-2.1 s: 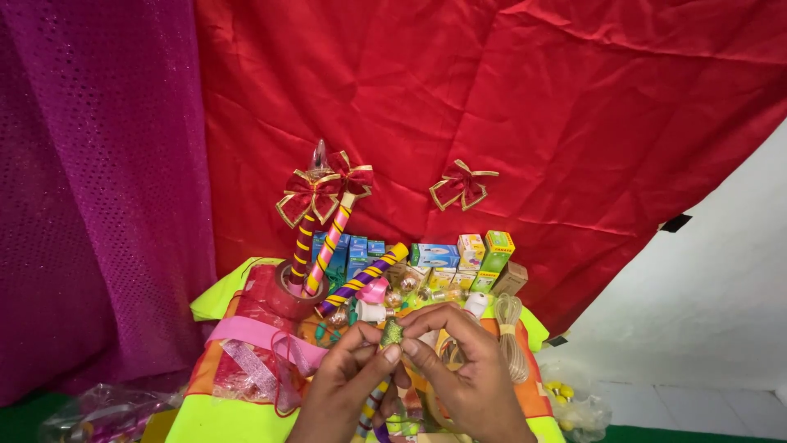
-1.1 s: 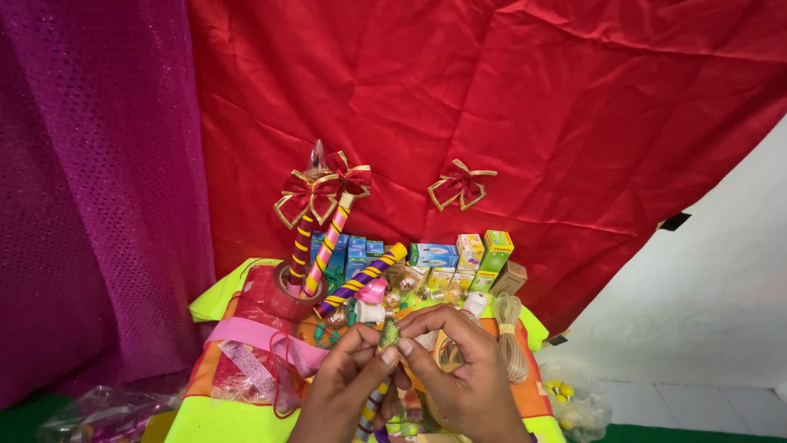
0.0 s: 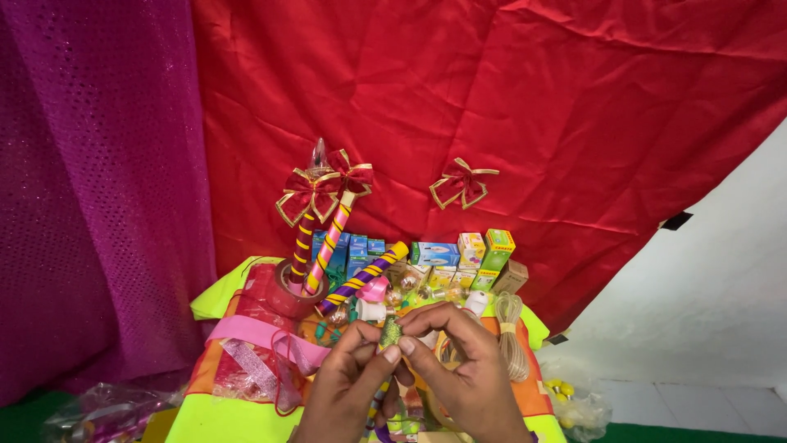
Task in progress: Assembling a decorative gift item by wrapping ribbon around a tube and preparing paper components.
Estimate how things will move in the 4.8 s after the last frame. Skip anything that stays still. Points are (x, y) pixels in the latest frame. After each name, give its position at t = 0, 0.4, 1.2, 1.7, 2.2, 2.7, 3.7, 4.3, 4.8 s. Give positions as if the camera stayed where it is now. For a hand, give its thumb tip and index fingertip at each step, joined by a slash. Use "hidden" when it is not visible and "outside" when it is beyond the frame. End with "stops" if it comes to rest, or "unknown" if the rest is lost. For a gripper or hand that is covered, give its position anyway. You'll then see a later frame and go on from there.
silver and yellow ribbon-wrapped tube: (378, 391) (378, 391) (380, 389) (382, 396) (384, 398) (384, 399) stops
left hand: (396, 348)/(385, 354) (397, 348)/(383, 354) (403, 354)/(395, 357) (402, 359)/(398, 358) stops
right hand: (406, 338)/(407, 334) (407, 340)/(414, 330) (406, 342)/(414, 325) (415, 331)/(415, 325) (410, 351)/(412, 325) (406, 359)/(413, 328) (411, 348)/(415, 324) (415, 345)/(423, 329) (411, 357)/(418, 331)

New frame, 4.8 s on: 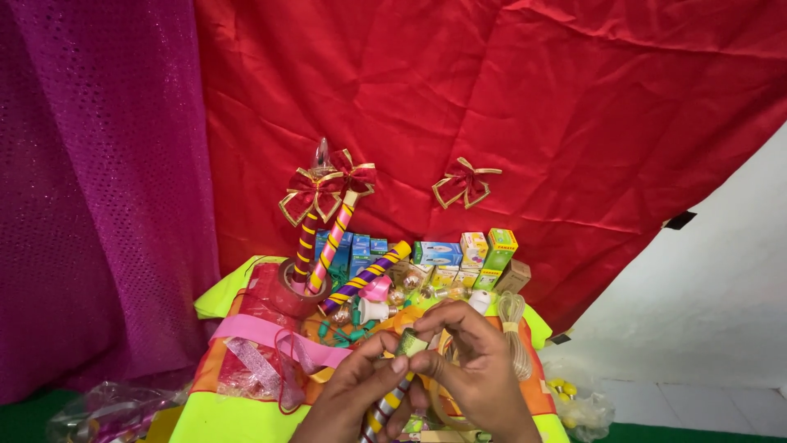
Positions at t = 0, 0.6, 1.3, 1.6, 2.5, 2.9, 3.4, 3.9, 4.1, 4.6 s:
right hand: (412, 356)/(419, 329) (412, 350)/(422, 328) (415, 345)/(419, 323) (416, 344)/(421, 321) (418, 343)/(422, 322) (416, 346)/(421, 323) (417, 343)/(428, 324) (416, 343)/(426, 321) (428, 330)/(427, 317) (416, 337)/(428, 321)

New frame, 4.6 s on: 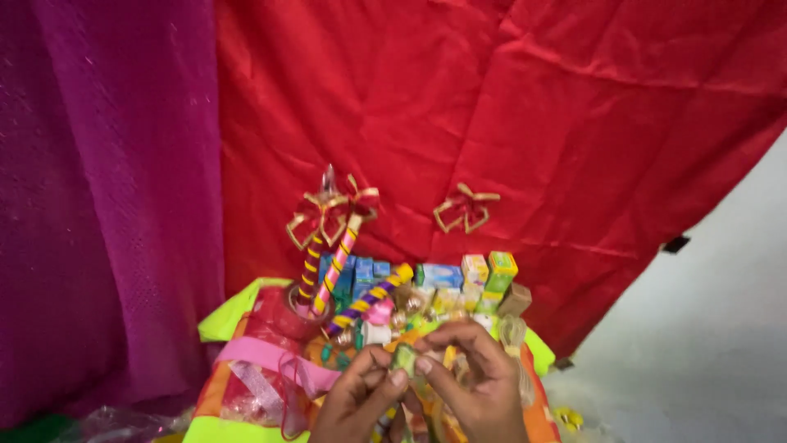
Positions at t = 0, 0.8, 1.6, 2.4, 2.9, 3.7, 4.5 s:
silver and yellow ribbon-wrapped tube: (389, 412) (358, 381) (366, 387) (371, 367) (378, 367) (365, 382) (399, 337)
left hand: (406, 374)/(403, 376) (347, 336)/(348, 329) (320, 325)/(333, 292) (332, 343)/(329, 351) (341, 350)/(329, 324) (358, 333)/(380, 335) (385, 423)/(385, 355)
right hand: (418, 360)/(430, 344) (373, 402)/(375, 392) (370, 415)/(384, 402) (389, 393)/(399, 375) (389, 396)/(407, 379) (364, 387)/(366, 371) (398, 340)/(400, 332)

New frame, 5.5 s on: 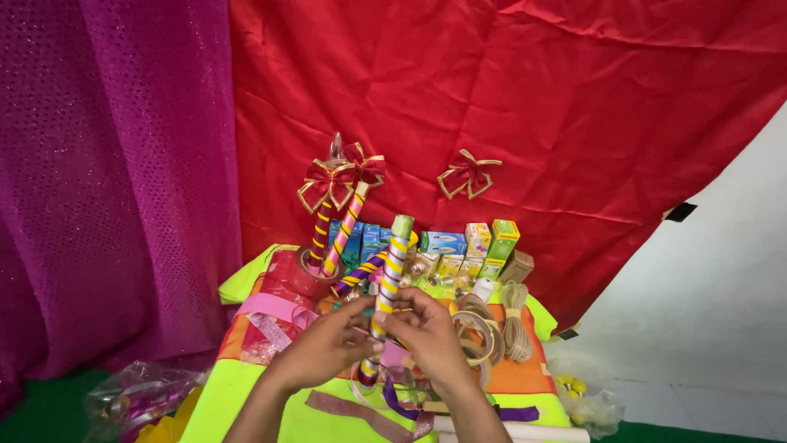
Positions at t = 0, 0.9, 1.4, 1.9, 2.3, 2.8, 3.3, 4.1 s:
silver and yellow ribbon-wrapped tube: (386, 299) (331, 193) (341, 210) (313, 214) (312, 220) (307, 224) (307, 224) (300, 221)
left hand: (385, 348)/(379, 297) (331, 232)/(326, 208) (333, 256)/(328, 230) (319, 253)/(300, 228) (329, 272)/(309, 234) (399, 394)/(404, 389) (405, 422)/(414, 410) (305, 265)/(298, 238)
right hand: (377, 317)/(379, 299) (336, 416)/(333, 410) (333, 411)/(334, 410) (366, 382)/(358, 381) (427, 393)/(423, 391) (455, 419)/(443, 414) (449, 427)/(446, 414) (449, 428)/(437, 411)

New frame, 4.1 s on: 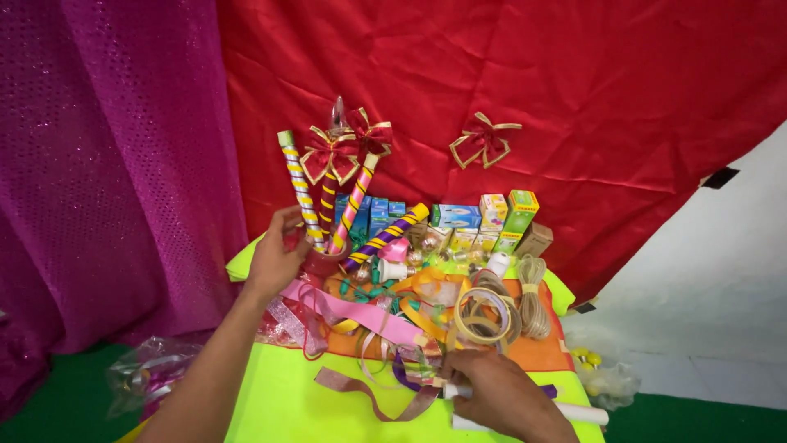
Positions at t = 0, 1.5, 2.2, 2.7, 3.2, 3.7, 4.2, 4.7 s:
long white tube: (541, 406) (331, 326) (373, 306) (360, 291) (273, 275) (297, 301) (372, 314) (388, 328)
wide pink ribbon: (344, 310) (344, 310) (326, 293) (411, 305) (386, 279) (367, 331) (414, 312) (415, 329)
left hand: (311, 238)/(302, 211) (314, 281)/(351, 292) (396, 318)/(394, 308) (384, 310)/(379, 285) (312, 264)/(293, 247) (330, 293)/(328, 271) (413, 313)/(411, 300) (410, 337)/(411, 319)
right hand: (461, 403)/(449, 387) (423, 342)/(417, 337) (399, 335)/(393, 324) (477, 308)/(482, 293) (477, 302)/(478, 295) (469, 306)/(470, 297) (439, 317)/(437, 311) (424, 332)/(428, 312)

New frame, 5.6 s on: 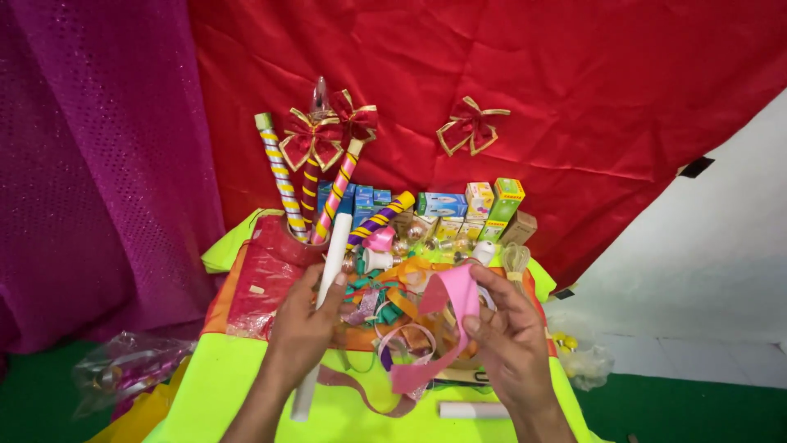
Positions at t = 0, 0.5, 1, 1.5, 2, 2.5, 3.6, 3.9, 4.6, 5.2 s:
long white tube: (322, 314) (290, 281) (329, 331) (297, 319) (358, 324) (366, 330) (358, 331) stops
wide pink ribbon: (460, 302) (458, 290) (461, 298) (366, 306) (405, 334) (417, 340) (412, 345) (404, 344) (413, 342) (401, 343)
left hand: (344, 276)/(349, 272) (310, 265)/(303, 265) (343, 278)/(361, 275) (313, 265)/(302, 241) (398, 313)/(375, 266) (402, 316)/(398, 299) (401, 314)/(393, 289) (394, 314)/(386, 289) (403, 319)/(392, 288) (393, 316)/(387, 284)
right hand: (468, 318)/(474, 270) (465, 321)/(480, 256) (471, 297)/(478, 261) (409, 333)/(406, 325) (407, 320)/(409, 292) (417, 315)/(415, 303) (409, 324)/(415, 305) (403, 329)/(406, 311) (415, 323)/(423, 302) (407, 332)/(420, 302)

